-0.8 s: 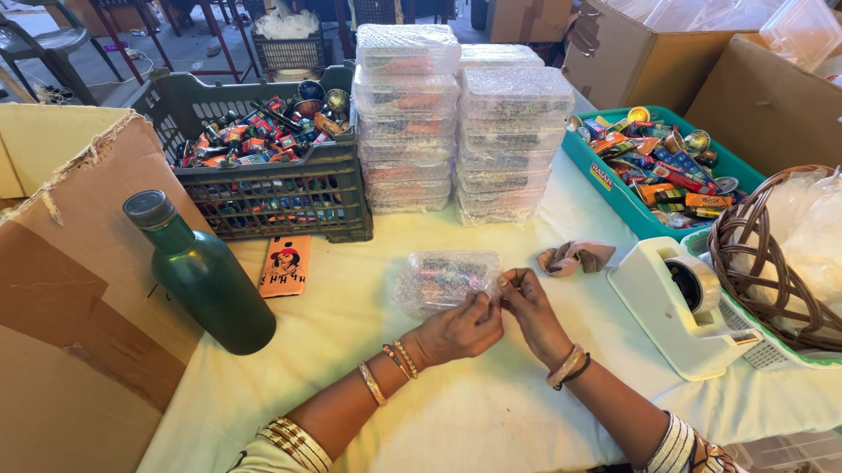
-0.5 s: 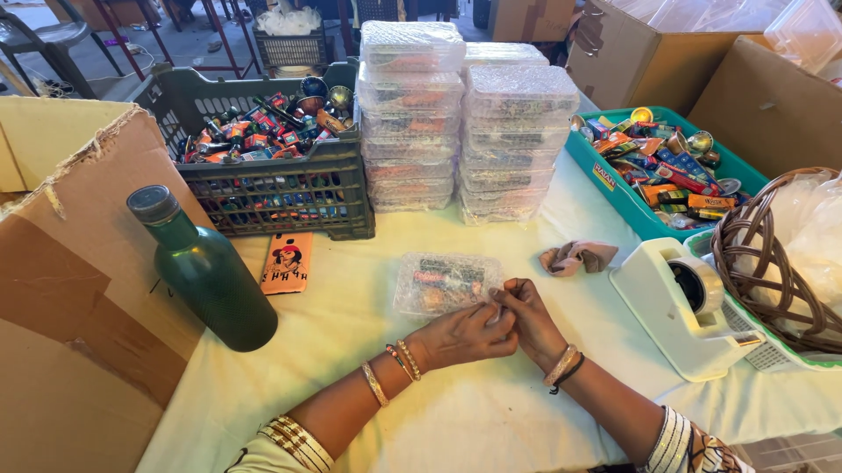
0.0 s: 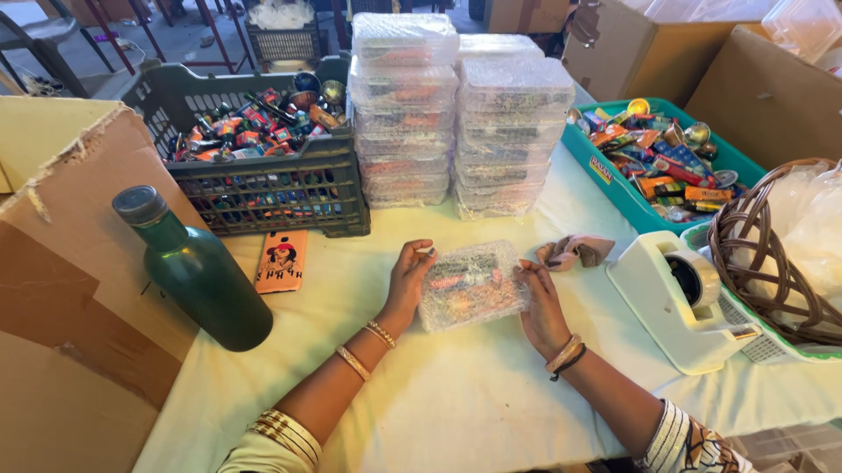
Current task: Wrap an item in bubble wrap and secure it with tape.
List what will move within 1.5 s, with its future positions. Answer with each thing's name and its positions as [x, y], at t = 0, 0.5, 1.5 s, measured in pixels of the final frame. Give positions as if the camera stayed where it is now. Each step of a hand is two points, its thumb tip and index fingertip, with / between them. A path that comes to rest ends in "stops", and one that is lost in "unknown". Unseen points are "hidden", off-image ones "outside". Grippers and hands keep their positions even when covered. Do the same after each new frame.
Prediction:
bubble-wrapped clear plastic box: [471, 285] [469, 288] [429, 244]
left hand: [431, 256]/[430, 244] [432, 253]/[422, 230] [394, 239]/[387, 233]

